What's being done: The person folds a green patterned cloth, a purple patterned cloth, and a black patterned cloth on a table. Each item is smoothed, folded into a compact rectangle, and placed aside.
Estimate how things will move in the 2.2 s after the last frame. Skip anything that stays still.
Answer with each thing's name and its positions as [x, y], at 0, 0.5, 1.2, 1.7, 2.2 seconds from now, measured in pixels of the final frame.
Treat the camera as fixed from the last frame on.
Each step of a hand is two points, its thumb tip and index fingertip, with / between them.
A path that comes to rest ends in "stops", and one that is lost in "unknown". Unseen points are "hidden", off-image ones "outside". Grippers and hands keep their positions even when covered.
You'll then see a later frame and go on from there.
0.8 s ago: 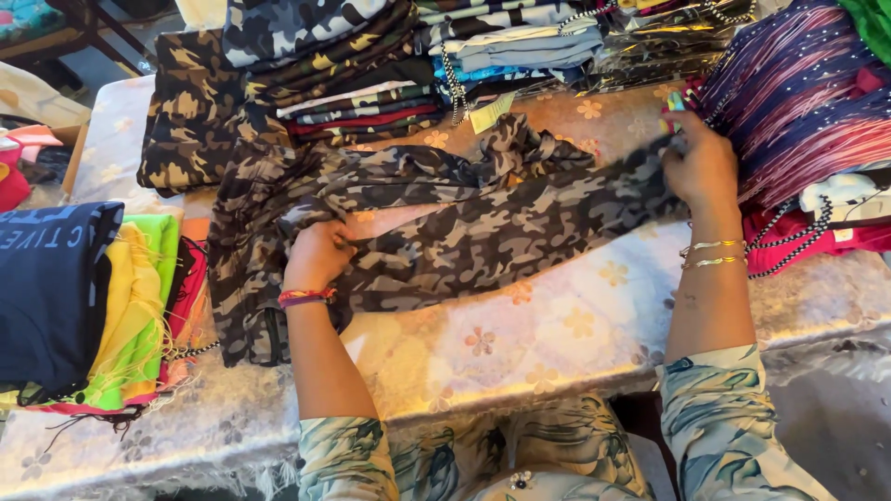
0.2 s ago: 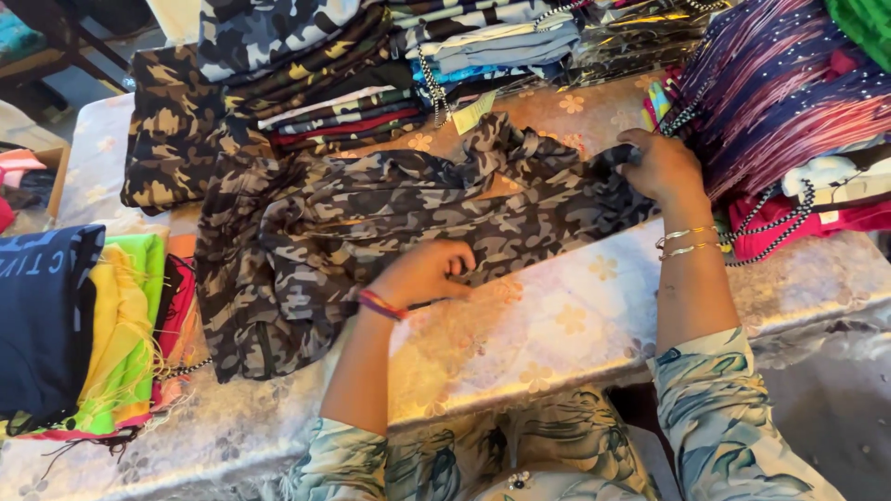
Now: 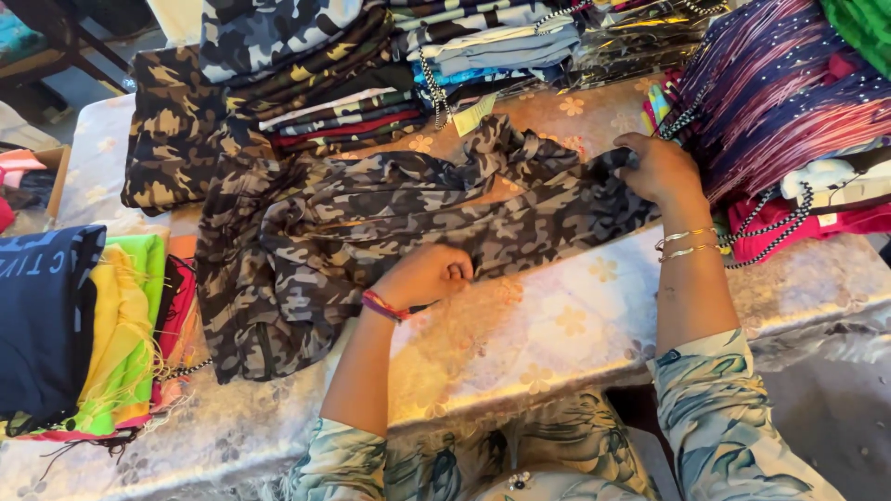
left hand: [467, 292]/[466, 282] [381, 231]/[384, 228] [336, 210]/[326, 225] [410, 223]/[423, 201] [366, 184]/[344, 169]
right hand: [620, 177]/[621, 142] [637, 174]/[632, 152] [633, 129]/[632, 117] [554, 196]/[546, 156] [542, 194]/[533, 158]

